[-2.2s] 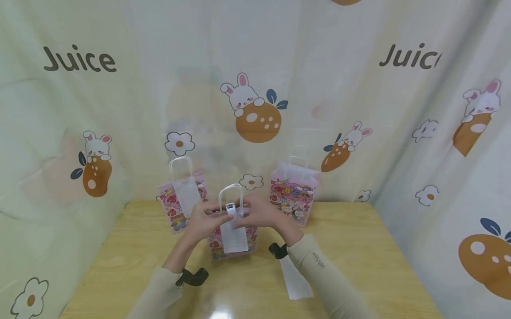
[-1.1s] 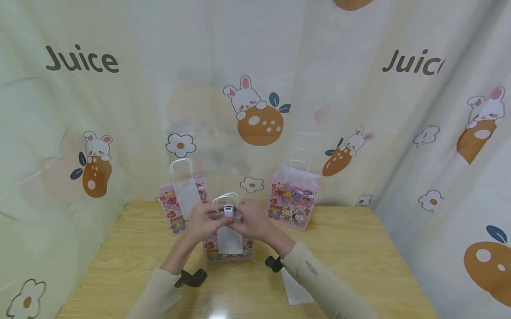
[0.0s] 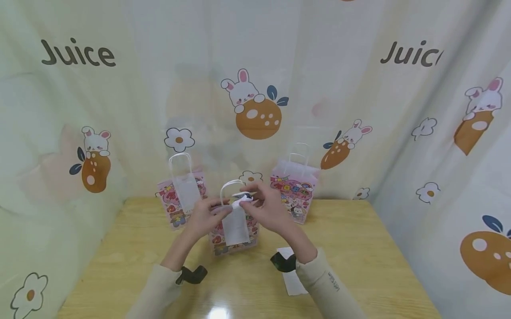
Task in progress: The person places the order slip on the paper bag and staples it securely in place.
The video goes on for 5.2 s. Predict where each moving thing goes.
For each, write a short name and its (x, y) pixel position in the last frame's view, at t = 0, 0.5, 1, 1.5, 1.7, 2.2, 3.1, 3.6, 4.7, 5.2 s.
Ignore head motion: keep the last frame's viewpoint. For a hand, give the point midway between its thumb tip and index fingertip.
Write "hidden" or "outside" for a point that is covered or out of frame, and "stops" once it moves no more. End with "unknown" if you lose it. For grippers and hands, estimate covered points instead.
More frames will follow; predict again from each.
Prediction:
pink cartoon paper bag with order slip: (234, 227) (234, 224) (234, 213) (236, 202) stops
small white stapler: (243, 200) (258, 210) (288, 207) (311, 220) (320, 226) (331, 234) (343, 242) (343, 244) hidden hidden
left hand: (241, 204) (241, 202) (241, 191) (244, 181) (245, 181) (242, 177) (225, 218) (232, 250) (284, 248) (292, 251)
right hand: (250, 196) (268, 208) (293, 206) (314, 216) (322, 220) (335, 229) (347, 239) (347, 240) (319, 200) (318, 199)

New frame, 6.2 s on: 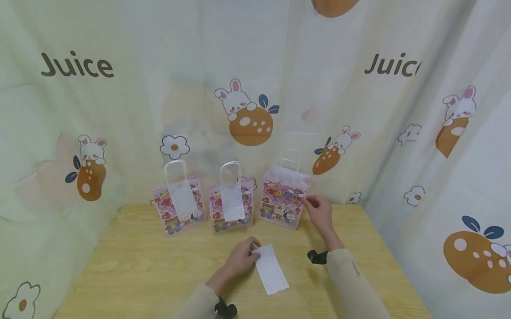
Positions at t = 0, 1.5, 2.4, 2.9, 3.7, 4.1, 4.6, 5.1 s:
pink cartoon paper bag: (284, 199) (282, 228) (270, 238) (262, 242) (248, 244) (249, 245) (246, 245) (242, 246)
white paper order slip: (271, 269) (275, 227) (266, 239) (262, 240) (248, 242) (248, 244) (245, 244) (241, 244)
left hand: (269, 247) (278, 213) (269, 211) (262, 217) (250, 221) (250, 223) (247, 223) (243, 224)
right hand: (310, 197) (312, 226) (286, 216) (280, 220) (268, 219) (269, 222) (287, 220) (337, 237)

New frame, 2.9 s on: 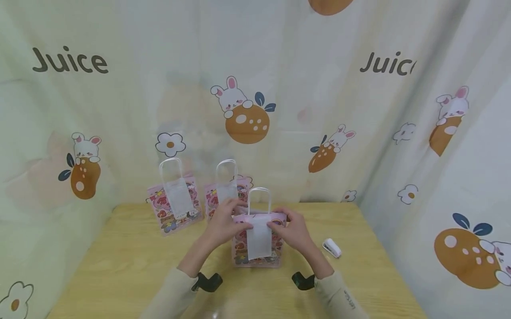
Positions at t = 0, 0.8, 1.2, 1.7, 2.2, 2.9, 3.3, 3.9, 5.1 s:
pink cartoon paper bag: (259, 239) (245, 242) (245, 243) (242, 243) (239, 244) stops
white paper order slip: (259, 237) (245, 240) (245, 242) (242, 242) stops
small white stapler: (332, 248) (332, 248) (332, 248) (332, 248) (331, 245) (330, 244) (317, 233) (284, 216) (239, 219)
left hand: (258, 215) (246, 219) (247, 221) (243, 221) stops
right hand: (276, 218) (265, 217) (266, 220) (283, 218) (332, 234) (334, 239) (326, 224) (286, 214) (246, 219)

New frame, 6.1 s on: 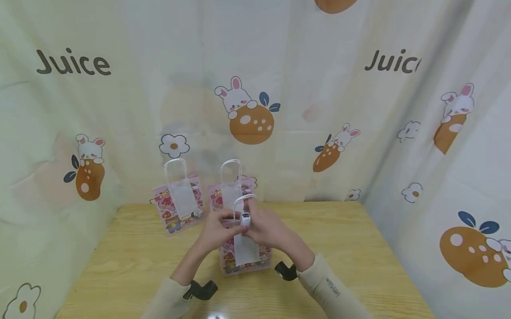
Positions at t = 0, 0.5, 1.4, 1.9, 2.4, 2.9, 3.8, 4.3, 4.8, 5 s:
pink cartoon paper bag: (245, 246) (245, 245) (244, 248) (244, 248) (243, 248) (243, 248) (247, 245) (249, 241) (260, 232) (265, 230)
white paper order slip: (246, 245) (245, 245) (244, 250) (244, 250) (242, 249) (244, 248) (249, 243) (250, 239) (261, 230) (267, 227)
small white stapler: (245, 218) (243, 221) (241, 223) (241, 221) (239, 221) (241, 221) (265, 220) (285, 230) (295, 236) (300, 239)
left hand: (253, 221) (252, 222) (253, 225) (252, 224) (251, 226) (251, 224) (253, 222) (253, 223) (260, 213) (271, 207)
right hand: (251, 218) (262, 219) (252, 232) (252, 229) (249, 232) (252, 223) (275, 213) (289, 229) (299, 234) (303, 236)

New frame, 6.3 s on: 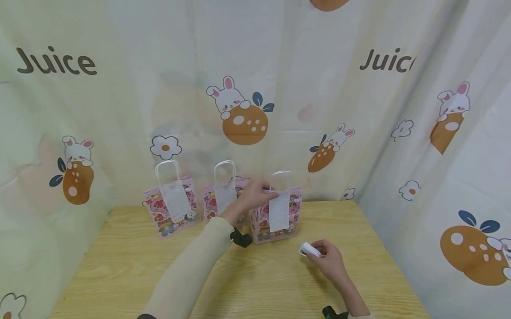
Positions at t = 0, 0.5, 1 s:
left hand: (284, 195) (281, 190) (256, 196)

